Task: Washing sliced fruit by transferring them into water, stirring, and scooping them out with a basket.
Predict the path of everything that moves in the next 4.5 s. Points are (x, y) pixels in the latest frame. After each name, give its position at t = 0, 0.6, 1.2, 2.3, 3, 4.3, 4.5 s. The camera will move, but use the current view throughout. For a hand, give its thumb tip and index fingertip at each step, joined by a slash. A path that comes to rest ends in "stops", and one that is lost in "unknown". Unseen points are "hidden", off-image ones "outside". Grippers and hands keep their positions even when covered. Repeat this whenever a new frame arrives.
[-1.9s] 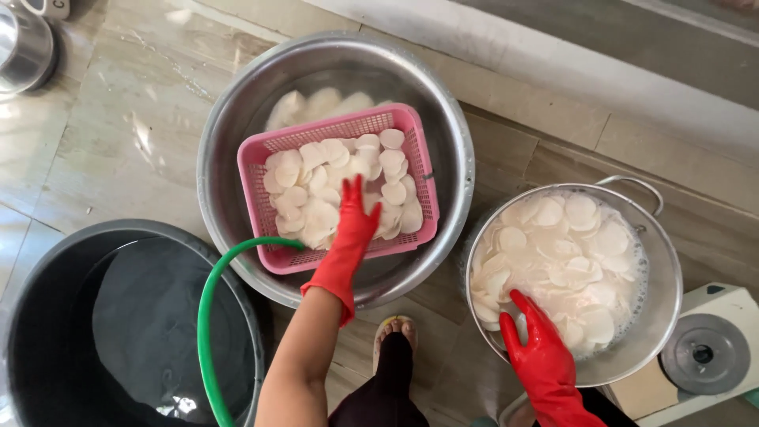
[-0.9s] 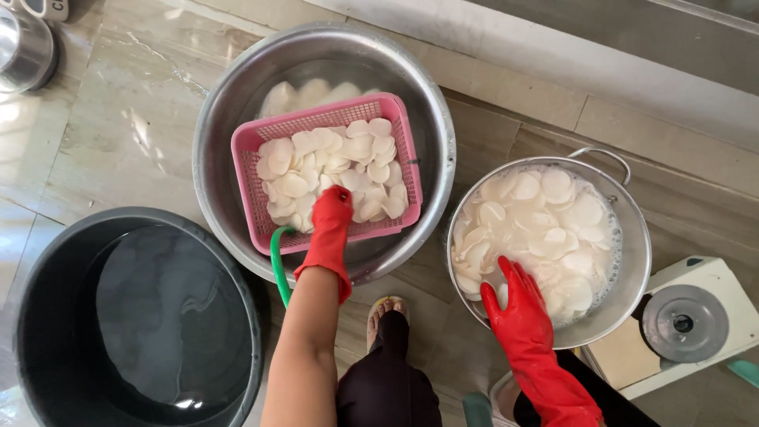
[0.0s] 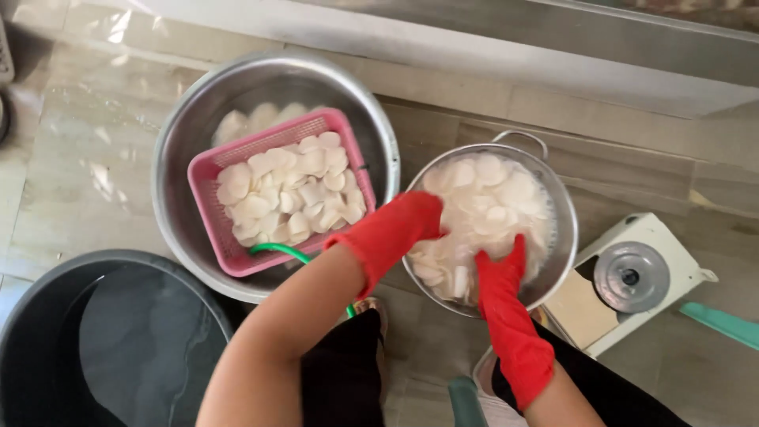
left hand: (452, 217)/(445, 201) (454, 216)/(448, 197) (461, 201)/(460, 176) (470, 222)/(449, 207) (458, 208)/(438, 205) (467, 220)/(463, 208) (453, 212)/(446, 203)
right hand: (472, 246)/(518, 232) (506, 228)/(508, 219) (516, 231)/(533, 220) (487, 231)/(508, 223) (512, 221)/(518, 234) (477, 229)/(493, 215) (489, 228)/(503, 222)

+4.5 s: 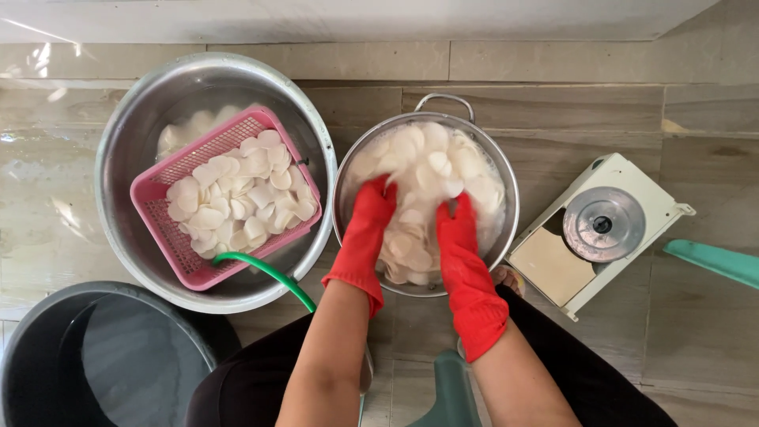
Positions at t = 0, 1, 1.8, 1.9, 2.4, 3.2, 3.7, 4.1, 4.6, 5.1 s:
left hand: (403, 187)/(397, 179) (432, 181)/(423, 174) (412, 225)/(408, 197) (425, 222)/(421, 208) (402, 213)/(390, 188) (409, 199)/(405, 196) (407, 197)/(391, 184) (400, 173)/(399, 143) (408, 182)/(399, 162) (398, 190)/(388, 176)
right hand: (438, 198)/(455, 189) (427, 197)/(445, 192) (423, 218)/(438, 204) (422, 229)/(434, 213) (427, 206)/(448, 193) (430, 196)/(454, 184) (427, 192)/(448, 181) (444, 167)/(456, 146) (432, 200)/(441, 177) (443, 189)/(446, 178)

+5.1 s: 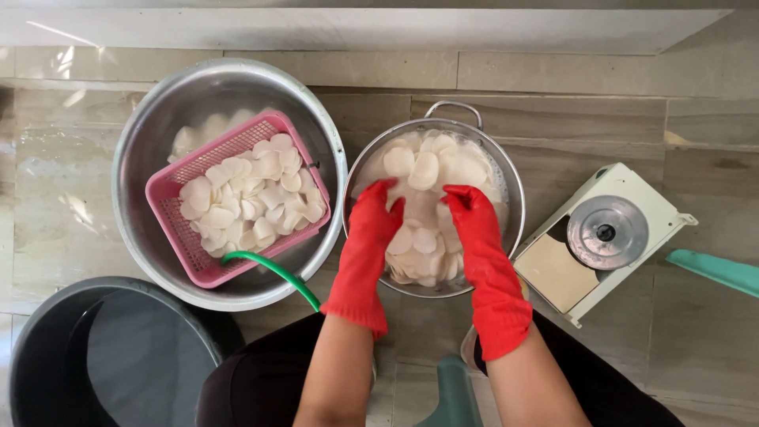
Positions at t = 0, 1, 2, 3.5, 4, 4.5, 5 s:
left hand: (403, 196)/(393, 182) (412, 208)/(400, 195) (417, 189)/(411, 177) (403, 205)/(393, 184) (397, 199)/(386, 186) (403, 193)/(391, 192) (425, 178)/(406, 158)
right hand: (448, 195)/(450, 185) (434, 209)/(455, 194) (440, 206)/(459, 200) (430, 209)/(453, 200) (437, 211)/(454, 203) (429, 203)/(456, 202) (434, 212)/(455, 210)

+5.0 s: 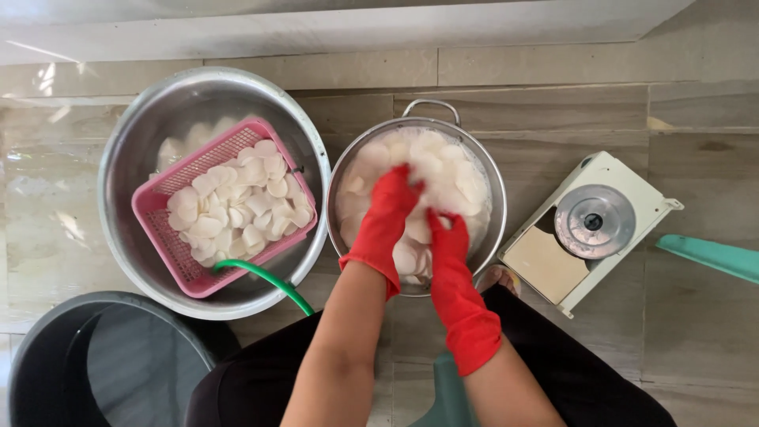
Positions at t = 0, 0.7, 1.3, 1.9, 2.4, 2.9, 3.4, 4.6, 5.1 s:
left hand: (411, 178)/(391, 159) (400, 202)/(381, 193) (395, 190)/(395, 167) (394, 197)/(391, 184) (390, 197)/(385, 183) (394, 206)/(385, 197) (375, 202)/(368, 187) (399, 167)/(385, 160) (406, 176)/(395, 171)
right hand: (422, 211)/(444, 208) (421, 209)/(439, 210) (447, 201)/(451, 204) (433, 206)/(452, 195) (436, 204)/(446, 192) (432, 203)/(446, 198) (434, 198)/(447, 190) (400, 206)/(428, 198) (411, 205)/(428, 184)

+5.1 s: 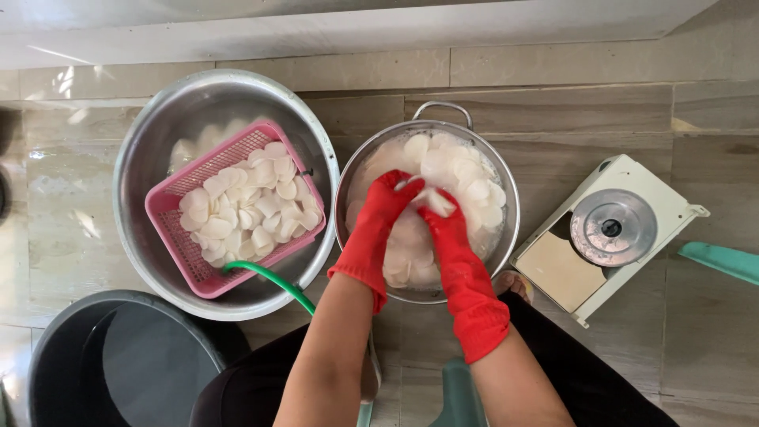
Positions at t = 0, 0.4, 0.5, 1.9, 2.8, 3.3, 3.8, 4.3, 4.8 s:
left hand: (414, 177)/(404, 172) (398, 193)/(393, 180) (393, 188)/(386, 179) (426, 196)/(424, 187) (392, 171)/(385, 148) (400, 184)/(394, 174) (388, 197)/(382, 192) (410, 213)/(390, 208) (384, 206)/(374, 195)
right hand: (419, 207)/(437, 186) (429, 198)/(448, 202) (434, 194)/(448, 203) (444, 191)/(444, 192) (447, 188)/(462, 179) (437, 191)/(454, 192) (451, 193)/(453, 192) (420, 198)/(444, 198) (450, 206)/(465, 196)

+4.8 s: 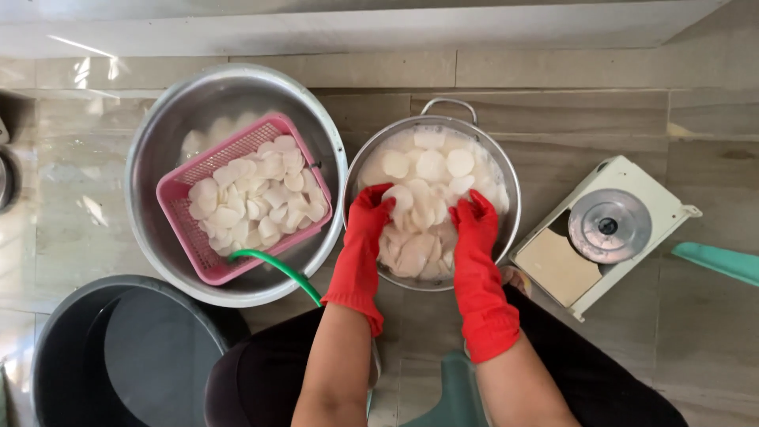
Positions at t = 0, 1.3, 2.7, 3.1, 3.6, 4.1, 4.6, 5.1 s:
left hand: (396, 194)/(385, 185) (428, 221)/(413, 197) (416, 204)/(403, 199) (413, 203)/(404, 203) (436, 200)/(427, 182) (410, 197)/(406, 189) (400, 176)/(396, 147) (420, 182)/(409, 167)
right hand: (459, 197)/(473, 189) (446, 205)/(456, 201) (433, 206)/(451, 209) (434, 209)/(445, 209) (470, 209)/(492, 194) (443, 209)/(469, 204) (464, 195)/(482, 172) (434, 192)/(449, 189)

